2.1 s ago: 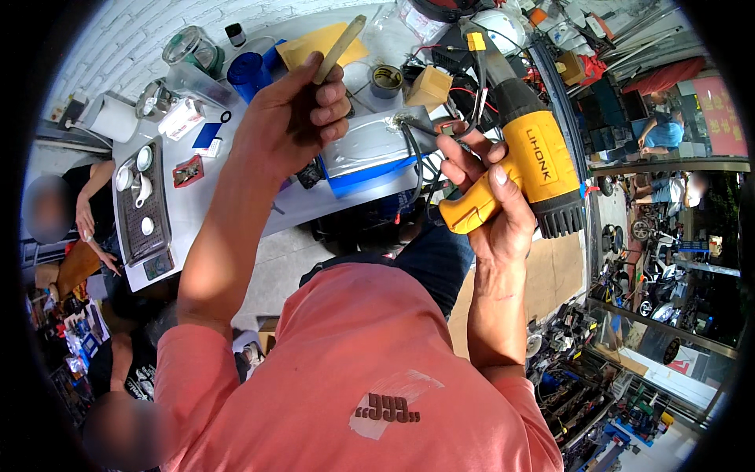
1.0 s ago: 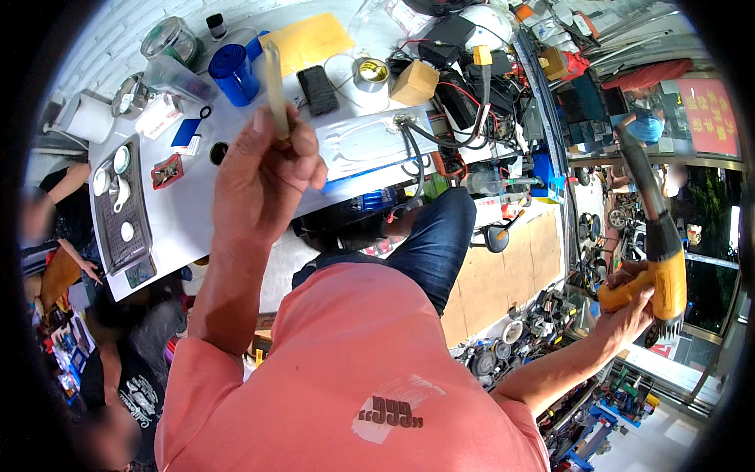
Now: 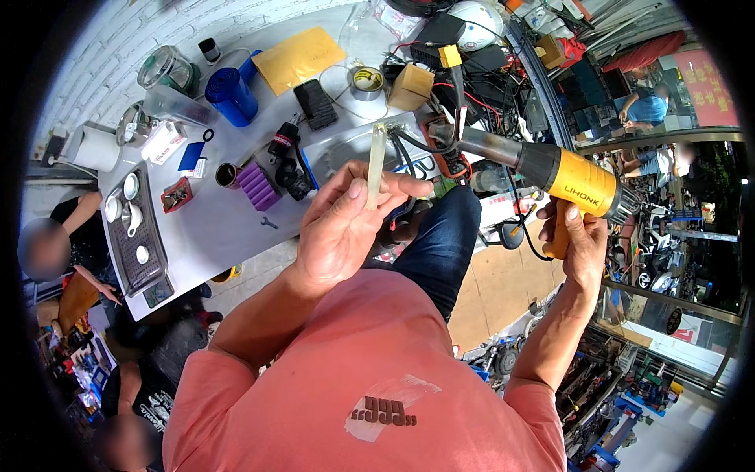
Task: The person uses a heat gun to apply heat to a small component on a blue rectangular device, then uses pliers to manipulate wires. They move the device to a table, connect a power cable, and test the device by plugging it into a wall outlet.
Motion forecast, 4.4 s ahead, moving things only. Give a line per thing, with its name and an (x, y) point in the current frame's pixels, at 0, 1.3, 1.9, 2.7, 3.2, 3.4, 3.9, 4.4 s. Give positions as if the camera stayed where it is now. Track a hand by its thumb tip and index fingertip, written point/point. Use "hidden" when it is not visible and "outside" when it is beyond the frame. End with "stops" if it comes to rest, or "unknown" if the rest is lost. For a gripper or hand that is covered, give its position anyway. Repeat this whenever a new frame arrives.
yellow and black heat gun: (569, 179) (538, 209) (573, 104) (400, 11) (381, 18) (400, 14) (579, 134) (534, 241)
translucent hot glue stick: (376, 165) (361, 162) (361, 184) (334, 209) (314, 210) (319, 211) (380, 220) (411, 213)
left hand: (355, 182)/(389, 190) (340, 183)/(378, 182) (339, 201)/(377, 204) (317, 227)/(346, 225) (299, 227)/(326, 224) (302, 229)/(338, 224) (358, 235)/(369, 234) (390, 229)/(401, 224)
right hand: (574, 205)/(555, 193) (540, 240)/(532, 220) (588, 135)/(582, 126) (499, 19)/outside (467, 107)/(393, 20) (491, 65)/outside (586, 165)/(581, 158) (521, 273)/(533, 246)

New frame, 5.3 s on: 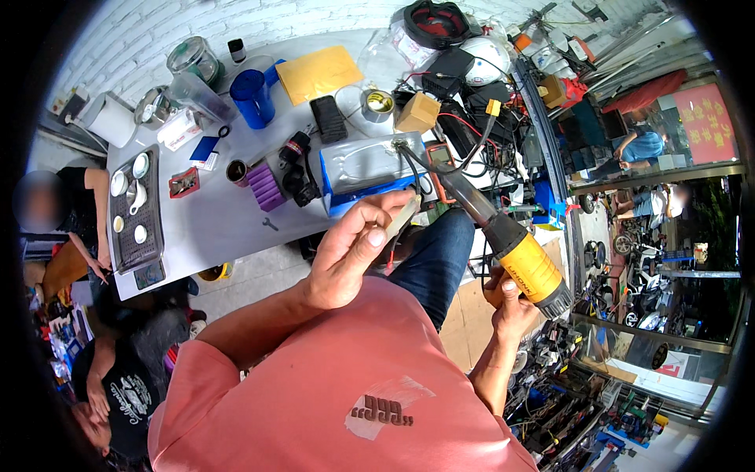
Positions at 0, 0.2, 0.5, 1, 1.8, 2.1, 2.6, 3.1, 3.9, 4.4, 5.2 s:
yellow and black heat gun: (519, 255) (576, 262) (587, 255) (522, 100) (649, 354) (640, 281) (587, 248) (570, 250) (599, 217) (589, 212) (592, 224)
translucent hot glue stick: (401, 218) (400, 228) (386, 238) (305, 233) (509, 316) (522, 331) (537, 308) (589, 247) (603, 189) (590, 187) (604, 209)
left hand: (380, 229)/(394, 234) (379, 241)/(395, 238) (367, 251)/(382, 245) (294, 251)/(314, 237) (501, 335)/(500, 329) (519, 349)/(525, 332) (532, 327)/(536, 313) (579, 267)/(589, 253) (602, 206)/(603, 197) (590, 207)/(590, 196) (601, 225)/(599, 218)
right hand: (505, 278)/(517, 262) (557, 281)/(566, 275) (598, 330)/(646, 288) (549, 152)/(561, 111) (652, 358)/(649, 341) (628, 291)/(622, 281) (563, 276)/(570, 265) (546, 281)/(563, 261) (603, 249)/(601, 236) (596, 247)/(595, 228) (588, 262)/(580, 236)

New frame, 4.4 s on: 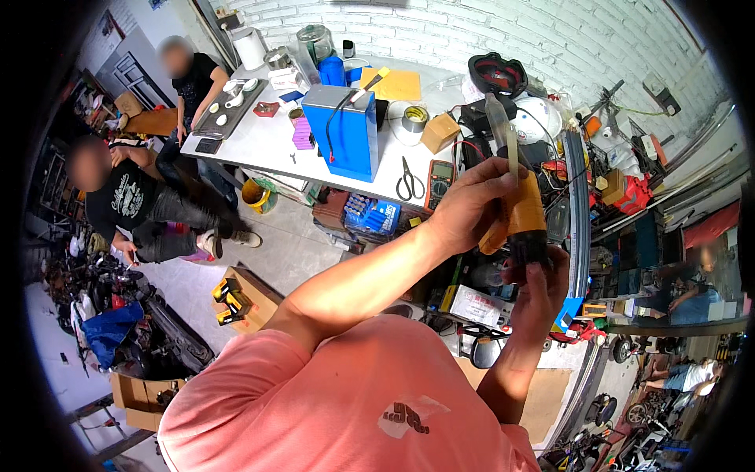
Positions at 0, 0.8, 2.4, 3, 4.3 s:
yellow and black heat gun: (521, 198) (523, 216) (510, 156) (515, 42) (555, 72)
translucent hot glue stick: (512, 152) (536, 189) (473, 78) (295, 212) (287, 215)
left hand: (511, 179)/(522, 174) (526, 208)/(532, 207) (464, 97)/(489, 106) (293, 223)/(301, 219) (293, 218)/(299, 215)
right hand: (533, 263)/(544, 247) (515, 281)/(524, 256) (499, 242)/(491, 217) (521, 141)/(526, 140) (549, 121)/(546, 118)

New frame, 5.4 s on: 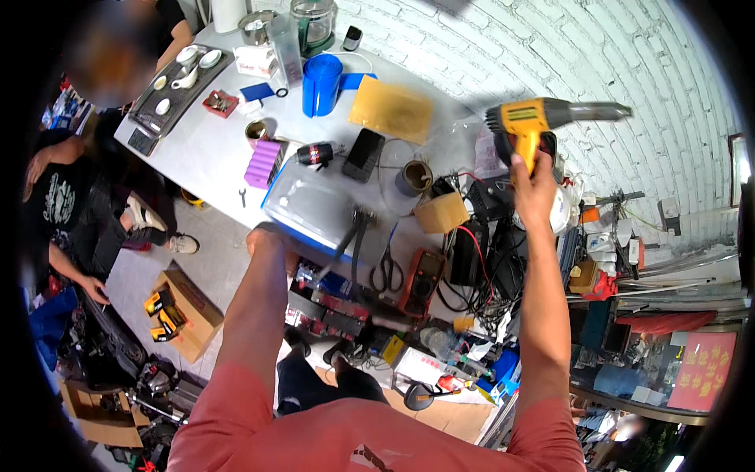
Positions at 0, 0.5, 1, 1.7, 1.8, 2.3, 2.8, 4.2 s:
yellow and black heat gun: (531, 119) (450, 74) (438, 80) stops
translucent hot glue stick: hidden hidden hidden hidden hidden (220, 253) (364, 401) outside
left hand: (254, 239)/(265, 237) (252, 257)/(262, 256) (251, 270)/(259, 268) (246, 252)/(251, 252) (248, 245)/(253, 246) (243, 250)/(245, 248) (363, 418)/(363, 413) outside
right hand: (516, 156)/(525, 155) (452, 100)/(464, 102) (440, 106)/(451, 105) (469, 112)/(482, 112) (488, 131)/(496, 129) (440, 428)/(452, 425) (389, 463)/(391, 456) outside

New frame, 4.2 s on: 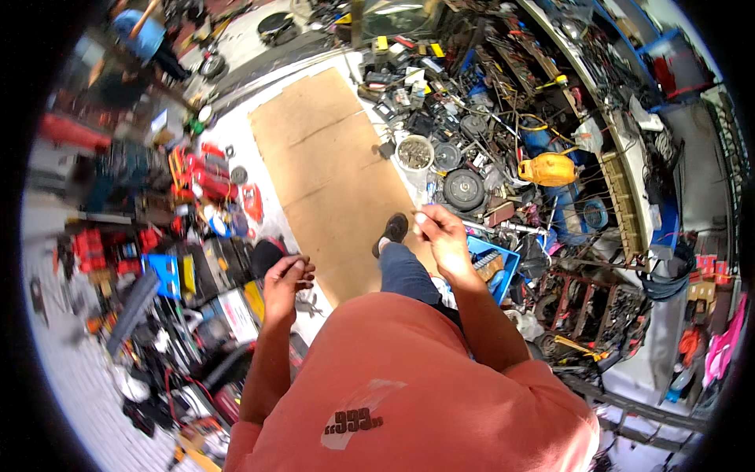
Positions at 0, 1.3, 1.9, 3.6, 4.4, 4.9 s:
translucent hot glue stick: (422, 215) (525, 23) outside hidden hidden hidden
left hand: (299, 262)/(307, 259) outside (501, 4)/outside (503, 13)/(511, 5) (412, 218)/(412, 220) (395, 295)/(394, 289)
right hand: (416, 217)/(414, 219) (516, 24)/(520, 25) outside (205, 167)/(197, 173) (228, 331)/(222, 367) (267, 308)/(264, 315)

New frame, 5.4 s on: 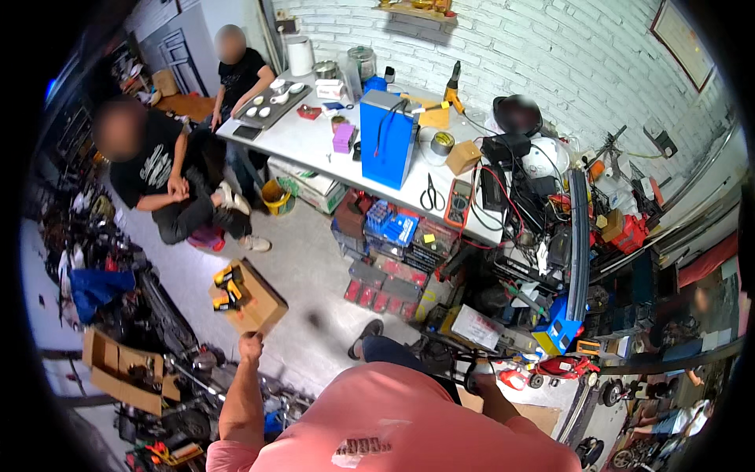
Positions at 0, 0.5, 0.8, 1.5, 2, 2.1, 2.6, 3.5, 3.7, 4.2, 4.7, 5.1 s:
black cable with red connector: (381, 130) (381, 130) (381, 130) (381, 130) (397, 162) (395, 161) (384, 149) (383, 149) (378, 144) (387, 145) (397, 155) (394, 156)
left hand: (245, 346)/(244, 347) (339, 141)/(334, 109) (371, 126)/(375, 85) (350, 106)/(353, 98) (358, 174)/(367, 173) (358, 173)/(366, 173) (353, 158)/(357, 165) (349, 156)/(351, 159) (345, 148)/(347, 151) (346, 154)/(352, 157) (346, 162)/(354, 158) (359, 149)/(370, 125)
right hand: (458, 371)/(462, 371) (400, 170)/(434, 151) (381, 149)/(428, 130) (380, 139)/(430, 136) (377, 176)/(378, 171) (373, 174)/(373, 169) (358, 173)/(359, 168) (352, 163)/(354, 168) (349, 165)/(348, 164) (372, 169)/(362, 179) (491, 363)/(490, 355) (383, 182)/(425, 171)

